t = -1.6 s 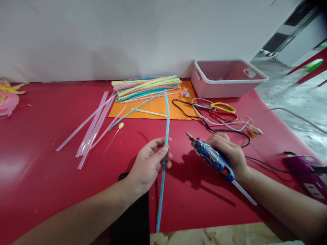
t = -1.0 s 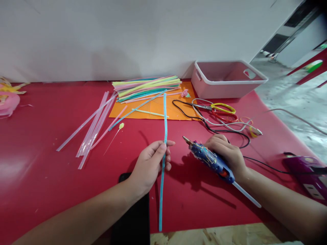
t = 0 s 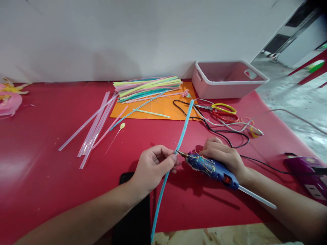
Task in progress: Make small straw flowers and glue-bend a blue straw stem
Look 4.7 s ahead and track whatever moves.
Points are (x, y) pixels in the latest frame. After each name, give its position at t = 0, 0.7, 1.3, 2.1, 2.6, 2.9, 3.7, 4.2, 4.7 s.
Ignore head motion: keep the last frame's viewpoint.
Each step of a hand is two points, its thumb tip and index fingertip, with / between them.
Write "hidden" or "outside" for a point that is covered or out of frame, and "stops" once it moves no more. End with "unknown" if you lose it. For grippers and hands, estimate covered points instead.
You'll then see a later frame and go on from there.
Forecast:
long blue straw: (175, 156) (175, 155) (175, 155) (175, 156) (175, 157) (175, 159) (175, 163) (174, 163) (167, 151)
blue hot glue gun: (211, 168) (213, 167) (214, 166) (215, 166) (216, 164) (217, 163) (217, 162) (217, 158) (200, 139)
left hand: (180, 157)/(173, 160) (179, 158)/(176, 153) (178, 158)/(178, 151) (179, 160)/(181, 149) (182, 163)/(182, 150) (182, 165)/(183, 150) (179, 170)/(185, 148) (179, 169)/(186, 149) (172, 147)/(169, 138)
right hand: (205, 166)/(198, 161) (206, 166)/(199, 160) (206, 164)/(199, 159) (208, 164)/(200, 159) (207, 162)/(202, 159) (207, 161)/(203, 158) (207, 158)/(203, 156) (206, 154)/(207, 156) (206, 149)/(203, 138)

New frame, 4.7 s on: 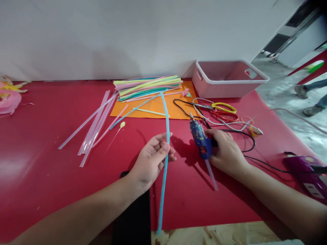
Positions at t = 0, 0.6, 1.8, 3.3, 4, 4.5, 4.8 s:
long blue straw: (167, 150) (180, 156) (193, 167) (179, 156) (200, 158) (193, 157) (173, 134)
blue hot glue gun: (200, 138) (190, 147) stops
left hand: (172, 145)/(170, 137) (186, 158)/(175, 158) (193, 177)/(187, 177) (186, 158)/(175, 143) (193, 172)/(188, 167) (189, 170)/(181, 161) (174, 147)/(165, 145)
right hand: (206, 148)/(203, 137) (208, 152)/(200, 146) (202, 150)/(203, 151) (215, 139)/(215, 146) (210, 146)/(207, 152) (207, 147)/(202, 147) (210, 154)/(194, 143)

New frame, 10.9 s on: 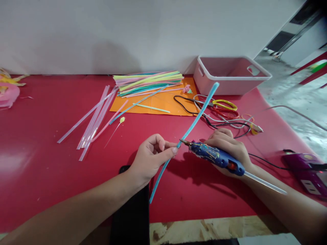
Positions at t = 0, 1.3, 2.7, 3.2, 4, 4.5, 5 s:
long blue straw: (184, 137) (181, 135) (183, 136) (184, 135) (183, 136) (175, 133) (172, 136)
blue hot glue gun: (216, 156) (221, 151) (214, 155) (215, 155) (216, 153) (222, 143) (191, 139)
left hand: (180, 150)/(162, 150) (176, 147)/(159, 149) (177, 148)/(161, 149) (176, 148)/(161, 148) (177, 149)/(161, 149) (175, 145)/(162, 144) (177, 144)/(164, 142)
right hand: (208, 155)/(204, 149) (209, 149)/(208, 146) (205, 155)/(202, 149) (205, 154)/(204, 149) (207, 151)/(205, 148) (210, 143)/(211, 133) (206, 152)/(199, 146)

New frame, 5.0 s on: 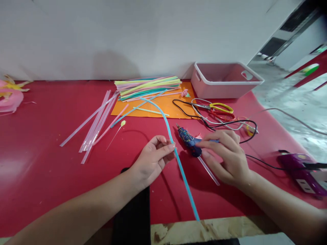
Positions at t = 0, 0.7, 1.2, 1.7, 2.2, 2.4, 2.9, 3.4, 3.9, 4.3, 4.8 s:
long blue straw: (171, 138) (179, 142) (178, 143) (177, 143) (176, 147) (177, 149) (179, 151) (181, 153) (181, 154) stops
blue hot glue gun: (190, 141) (190, 142) (190, 142) (190, 142) (192, 144) (198, 142) (218, 158) (217, 159) (217, 158) (217, 157) (217, 155)
left hand: (177, 146)/(164, 144) (181, 152)/(177, 140) (187, 164)/(181, 134) (186, 160)/(180, 132) (184, 160)/(175, 128) (184, 162)/(176, 129) (188, 170)/(180, 134) (190, 173)/(182, 135) (191, 176)/(186, 137) (192, 177)/(186, 138) (192, 179)/(186, 139)
right hand: (204, 153)/(197, 148) (191, 171)/(196, 179) (189, 171)/(192, 176) (186, 175)/(192, 178) (213, 147)/(196, 137) (208, 147)/(199, 138) (210, 165)/(206, 162) (212, 166)/(203, 161) (211, 164)/(205, 162) (209, 163)/(205, 161) (208, 162)/(206, 159)

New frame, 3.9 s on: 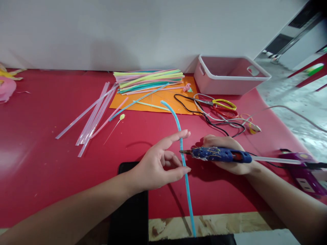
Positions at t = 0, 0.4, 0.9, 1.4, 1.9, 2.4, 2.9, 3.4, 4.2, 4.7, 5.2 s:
blue hot glue gun: (219, 154) (219, 154) (219, 152) (220, 151) (220, 150) (219, 152) (220, 155) (220, 150) (218, 152) (220, 154) (238, 144)
left hand: (192, 173)/(187, 132) (192, 173)/(187, 133) (193, 175)/(187, 134) (193, 175)/(186, 135) (191, 173)/(185, 133) (190, 172)/(183, 129) (190, 171)/(182, 131) (190, 172)/(181, 130) (191, 173)/(181, 130) (192, 174)/(182, 132) (189, 166)/(179, 121)
right hand: (213, 161)/(206, 158) (210, 160)/(206, 158) (208, 159)/(206, 155) (208, 156)/(206, 154) (209, 155)/(206, 153) (209, 157)/(206, 154) (212, 162)/(206, 157) (208, 154)/(206, 152) (207, 156)/(205, 153) (209, 160)/(206, 156) (218, 144)/(219, 143)

